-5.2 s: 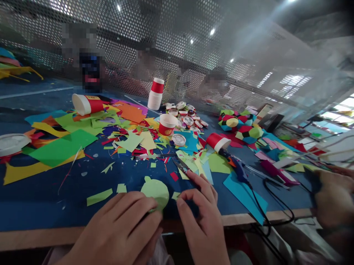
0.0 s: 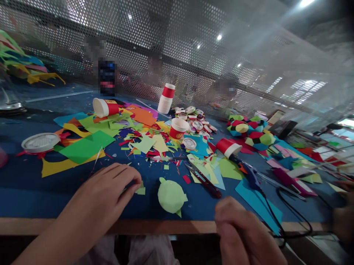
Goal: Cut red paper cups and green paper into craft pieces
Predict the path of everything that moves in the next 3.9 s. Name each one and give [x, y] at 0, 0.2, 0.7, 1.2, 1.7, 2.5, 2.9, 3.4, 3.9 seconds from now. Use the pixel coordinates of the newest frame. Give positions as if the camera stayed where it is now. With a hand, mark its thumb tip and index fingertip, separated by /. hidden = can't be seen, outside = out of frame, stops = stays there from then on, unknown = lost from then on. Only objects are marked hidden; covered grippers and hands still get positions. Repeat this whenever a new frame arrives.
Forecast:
left hand: [138, 182]/[139, 185] [139, 181]/[139, 184] [141, 190]/[153, 185] [151, 191]/[167, 190] [169, 201]/[170, 196] [176, 206]/[174, 188] [176, 205]/[171, 193] [179, 208]/[172, 192] [157, 197]/[161, 191]
right hand: [222, 213]/[216, 224] [191, 193]/[190, 196] [164, 191]/[162, 196] [180, 174]/[180, 179] [177, 179]/[178, 183] [177, 181]/[176, 185] [180, 176]/[175, 173] [186, 170]/[180, 168] [188, 186]/[172, 188]

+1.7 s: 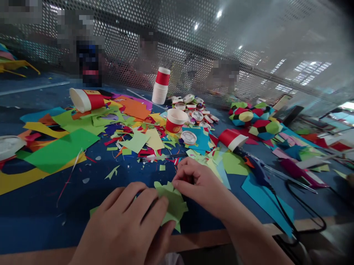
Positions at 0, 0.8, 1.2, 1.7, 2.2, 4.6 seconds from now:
round green paper turtle: [170, 205] [170, 206] [170, 206] [171, 206] [169, 208] [166, 214]
left hand: [164, 215]/[166, 205] [173, 219]/[171, 194] [173, 217]/[168, 201] [178, 221]/[169, 200] [149, 213]/[154, 204] [128, 202]/[142, 202]
right hand: [175, 182]/[176, 188] [175, 184]/[174, 190] [178, 178]/[172, 176] [185, 172]/[178, 170] [188, 194]/[168, 197] [256, 163]/[262, 166]

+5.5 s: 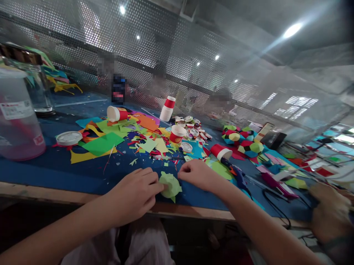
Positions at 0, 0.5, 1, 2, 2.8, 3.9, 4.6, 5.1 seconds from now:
blue hot glue gun: [237, 174] [237, 174] [237, 174] [237, 174] [237, 174] [237, 174] [242, 175] [265, 174]
red paper cup: [221, 152] [221, 152] [221, 152] [221, 152] [221, 152] [221, 152] [221, 152] [225, 160]
left hand: [152, 192]/[162, 194] [152, 192]/[164, 192] [152, 192]/[164, 193] [153, 194]/[163, 193] [153, 194]/[162, 193] [164, 189]/[165, 191] [155, 190]/[161, 184] [155, 191]/[161, 187]
right hand: [179, 175]/[180, 183] [183, 172]/[185, 179] [181, 176]/[182, 183] [176, 179]/[179, 182] [182, 176]/[184, 181] [253, 228]/[252, 221] [237, 164]/[239, 162] [248, 170]/[246, 171]

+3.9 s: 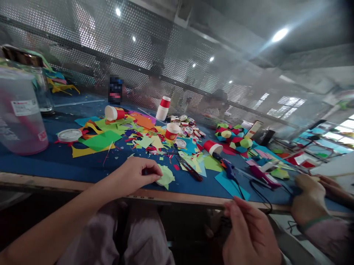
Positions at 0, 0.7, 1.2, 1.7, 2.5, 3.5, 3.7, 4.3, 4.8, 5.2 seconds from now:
blue hot glue gun: [228, 169] [231, 167] [249, 164] [246, 151] [247, 153] [198, 187] [197, 185] [196, 182] stops
left hand: [158, 176]/[159, 179] [150, 178]/[156, 174] [150, 179]/[156, 176] [148, 177]/[153, 179] [148, 176]/[152, 177] [147, 183]/[148, 189] stops
right hand: [232, 204]/[233, 200] [226, 157]/[229, 156] [236, 162]/[234, 163] [234, 156]/[239, 159] [233, 155]/[243, 161] [192, 192]/[191, 207] [191, 192]/[190, 207] [190, 191]/[193, 208] [190, 191]/[194, 209] [193, 190]/[191, 206]

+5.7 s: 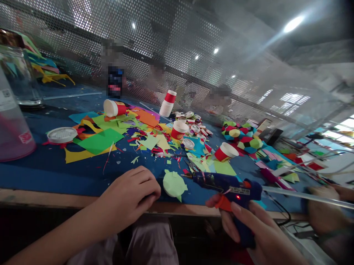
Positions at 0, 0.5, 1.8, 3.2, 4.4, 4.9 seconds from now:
blue hot glue gun: [238, 191] [208, 184] [209, 186] [286, 176] [255, 138] [246, 136]
red paper cup: [226, 152] [226, 152] [226, 152] [226, 152] [216, 142] [218, 142]
right hand: [227, 197]/[215, 209] [199, 191]/[206, 213] [200, 194]/[208, 215] [276, 170]/[273, 170] [253, 131]/[252, 132] [242, 129]/[241, 130]

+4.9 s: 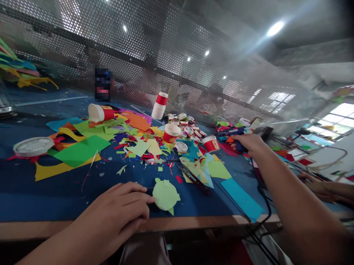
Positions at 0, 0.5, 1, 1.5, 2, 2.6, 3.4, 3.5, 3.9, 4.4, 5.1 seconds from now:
blue hot glue gun: [238, 137] [258, 170] [263, 197] [250, 183] [235, 184] [237, 188] stops
red paper cup: [211, 144] [219, 153] [227, 161] [219, 159] stops
small green paper piece: hidden hidden hidden hidden hidden [165, 216] [165, 263] [164, 261] [164, 255] [164, 237] [170, 215]
left hand: [140, 214]/[144, 224] [142, 216]/[143, 225] [139, 217]/[142, 225] [142, 217]/[143, 226] [140, 202]/[143, 206] [151, 216]/[165, 187] [156, 263]/outside [155, 261]/outside [154, 247]/outside [156, 234]/[158, 249] [159, 213]/[167, 216]
right hand: [234, 129]/[233, 130] [250, 169]/[248, 171] [256, 193]/[257, 201] [242, 182]/[241, 188] [241, 177]/[247, 188] [171, 216]/[165, 214] [162, 251]/[171, 247] [159, 258]/[170, 255] [160, 253]/[174, 258] [166, 241]/[163, 259] [179, 215]/[175, 219]

